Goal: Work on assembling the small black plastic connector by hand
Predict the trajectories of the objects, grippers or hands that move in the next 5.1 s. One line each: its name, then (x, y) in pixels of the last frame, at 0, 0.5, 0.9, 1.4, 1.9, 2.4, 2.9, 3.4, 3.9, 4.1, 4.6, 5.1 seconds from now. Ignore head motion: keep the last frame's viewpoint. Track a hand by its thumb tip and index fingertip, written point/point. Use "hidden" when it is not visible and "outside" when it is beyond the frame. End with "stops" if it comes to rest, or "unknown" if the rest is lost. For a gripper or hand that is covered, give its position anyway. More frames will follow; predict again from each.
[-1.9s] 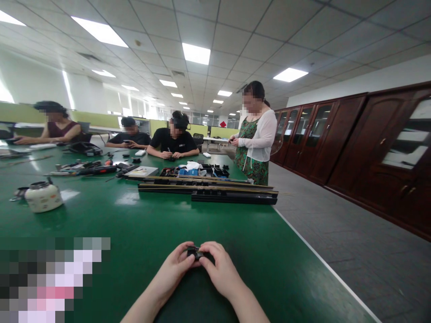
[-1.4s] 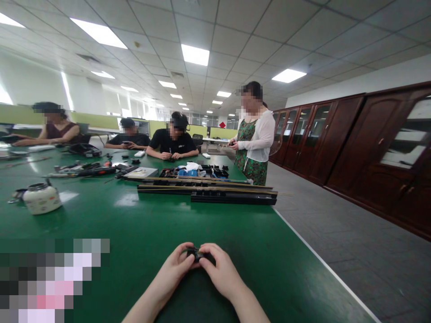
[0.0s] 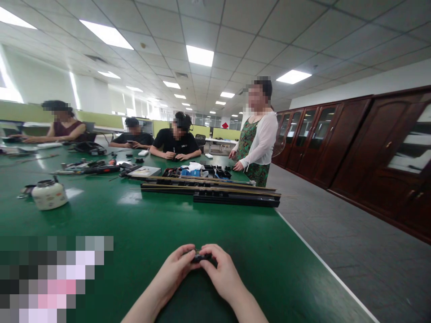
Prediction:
left hand: (198, 251)/(195, 248) (196, 254)/(195, 248) (196, 255)/(195, 246) (196, 254)/(195, 245) (196, 256)/(196, 246) (194, 255)/(195, 245) (195, 254)/(197, 245) (198, 257)/(199, 259) (198, 259)/(200, 257) (198, 259)/(200, 257) (200, 262)/(202, 256) (199, 264)/(199, 257)
right hand: (204, 261)/(198, 257) (205, 259)/(201, 248) (203, 259)/(203, 244) (204, 256)/(200, 250) (204, 257)/(199, 250) (202, 258)/(201, 246) (204, 258)/(199, 252) (202, 262)/(199, 256) (202, 265)/(197, 259) (202, 265)/(197, 256) (204, 261)/(198, 256) (203, 266)/(198, 252)

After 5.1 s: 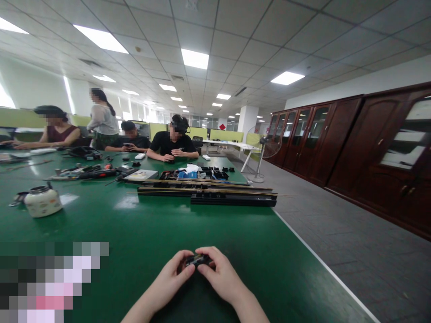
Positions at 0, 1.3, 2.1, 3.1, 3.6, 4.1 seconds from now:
small black plastic connector body: (197, 260) (194, 264) stops
left hand: (196, 265)/(197, 259) (187, 274)/(192, 260) (189, 269)/(191, 262) unknown
right hand: (201, 267)/(195, 254) (212, 259)/(202, 251) (210, 258)/(201, 255) (199, 275)/(195, 266) (199, 272)/(195, 265) (201, 264)/(198, 258)

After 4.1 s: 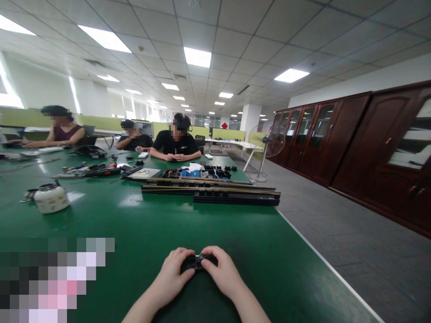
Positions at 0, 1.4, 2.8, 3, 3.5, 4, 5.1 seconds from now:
small round grey part: (199, 257) (225, 236) (202, 252) (199, 257) (198, 258) (199, 252) (199, 250)
left hand: (191, 270)/(196, 255) (191, 268)/(196, 254) (191, 270)/(195, 255) (190, 270)/(196, 255) (190, 269)/(196, 255) (194, 255)/(195, 242) (192, 251)/(197, 249)
right hand: (204, 262)/(201, 256) (229, 234)/(228, 231) (204, 255)/(203, 246) (203, 261)/(200, 252) (200, 270)/(196, 261) (203, 259)/(204, 244) (202, 253)/(202, 249)

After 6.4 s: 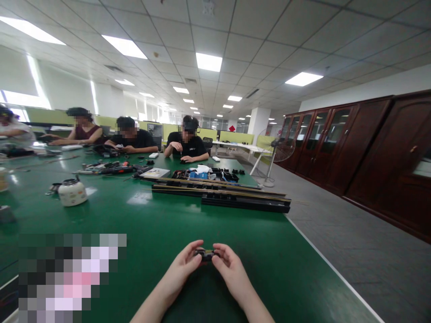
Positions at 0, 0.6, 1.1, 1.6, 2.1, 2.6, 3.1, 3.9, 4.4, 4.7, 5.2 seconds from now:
small round grey part: (208, 253) (210, 250) (209, 252) (207, 252) (207, 253) (217, 247) (230, 240) (235, 237) (233, 238) (222, 243) (212, 251)
right hand: (213, 255)/(213, 247) (215, 254)/(214, 247) (217, 250)/(213, 245) (210, 262)/(207, 256) (210, 263)/(207, 257) (218, 250)/(216, 245) (232, 242)/(233, 236) (239, 239)/(239, 234) (236, 240)/(237, 234) (225, 245)/(225, 238) (213, 256)/(212, 247)

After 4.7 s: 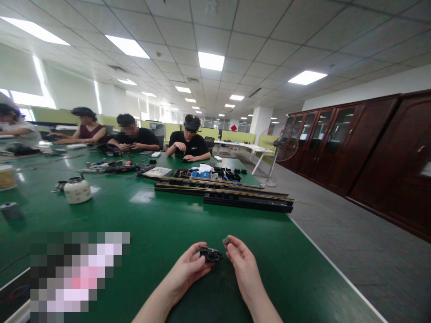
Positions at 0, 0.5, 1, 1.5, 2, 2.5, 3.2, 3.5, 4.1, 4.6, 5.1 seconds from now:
small black plastic connector body: (210, 255) (209, 255) (211, 257) (210, 255) (211, 260) (210, 257) (210, 260) (209, 263) stops
small round grey part: (226, 242) (215, 250) (211, 252) (211, 252) (212, 257) (212, 255) (211, 257) (210, 259) stops
left hand: (207, 258)/(206, 245) (206, 257)/(206, 245) (207, 256)/(206, 248) (207, 256)/(206, 246) (206, 264)/(208, 252) (207, 262)/(208, 255) (205, 262)/(207, 253) (204, 263)/(207, 260) (201, 265)/(204, 252) (201, 270)/(206, 250) (201, 269)/(206, 251)
right hand: (229, 244)/(228, 237) (216, 255)/(215, 246) (214, 263)/(211, 255) (215, 259)/(214, 246) (216, 264)/(215, 247) (214, 259)/(215, 248) (217, 260)/(216, 251) (217, 263)/(215, 253) (217, 265)/(214, 254) (214, 268)/(211, 260) (213, 270)/(210, 263)

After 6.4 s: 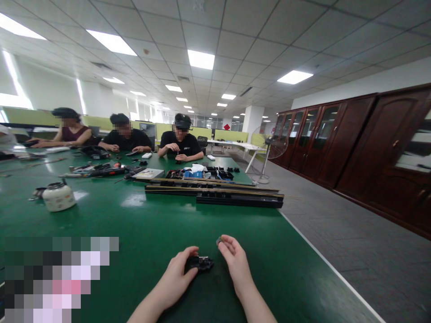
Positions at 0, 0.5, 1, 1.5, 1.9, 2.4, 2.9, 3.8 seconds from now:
small round grey part: (219, 240) (227, 236) (228, 238) (213, 244) (200, 260) (201, 258) (204, 253) (202, 254)
left hand: (193, 270)/(198, 250) (193, 271)/(198, 251) (193, 270)/(198, 250) (193, 270)/(198, 250) (193, 271)/(198, 251) (193, 266)/(197, 249) (200, 265)/(200, 245) (200, 263)/(199, 252)
right hand: (219, 242)/(221, 238) (229, 237)/(229, 233) (230, 236)/(231, 234) (214, 247)/(213, 241) (205, 268)/(201, 262) (208, 268)/(204, 253) (208, 258)/(211, 246) (206, 261)/(210, 245)

